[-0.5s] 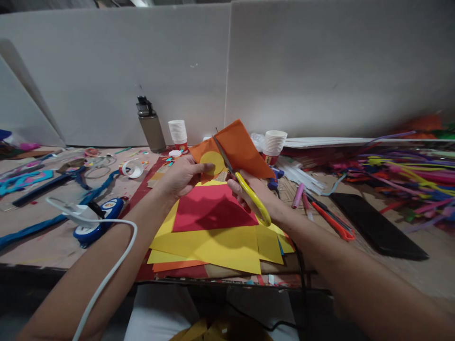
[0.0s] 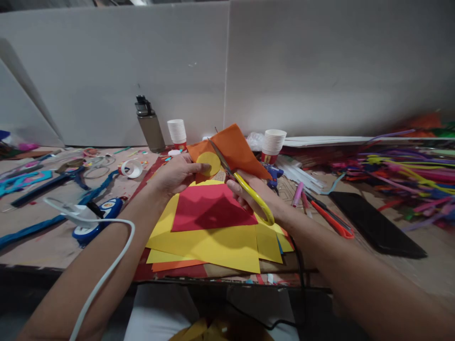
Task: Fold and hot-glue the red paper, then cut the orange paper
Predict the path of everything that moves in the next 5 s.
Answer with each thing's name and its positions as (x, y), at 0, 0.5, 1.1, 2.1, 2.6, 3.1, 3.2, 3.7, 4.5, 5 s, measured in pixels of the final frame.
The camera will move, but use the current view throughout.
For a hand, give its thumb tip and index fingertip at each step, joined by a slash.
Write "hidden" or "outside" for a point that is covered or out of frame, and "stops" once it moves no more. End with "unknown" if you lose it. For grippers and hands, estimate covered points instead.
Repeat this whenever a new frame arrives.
yellow-handled scissors: (240, 182) (240, 184) (239, 185) (237, 190) (236, 188) (236, 191) (236, 193) (235, 211) (238, 214) (238, 214)
orange paper sheet: (230, 152) (229, 156) (226, 160) (222, 166) (222, 167) (221, 165) (219, 163) (203, 151) (232, 181) (239, 180)
yellow paper circle: (208, 165) (208, 168) (207, 170) (204, 174) (205, 175) (203, 172) (201, 169) (196, 157) (216, 164) (232, 170)
left hand: (215, 167)/(214, 159) (213, 170)/(217, 161) (210, 174)/(208, 171) (206, 178)/(202, 174) (208, 179)/(204, 176) (206, 176)/(205, 172) (204, 171)/(205, 167) (200, 158)/(199, 153) (228, 178)/(235, 179) (229, 171)/(226, 163)
right hand: (226, 183)/(232, 190) (224, 186)/(232, 189) (225, 186)/(234, 194) (223, 192)/(233, 197) (223, 192)/(231, 195) (222, 194)/(225, 192) (222, 197)/(225, 192) (236, 209)/(231, 200) (242, 180)/(238, 180) (240, 175)/(234, 168)

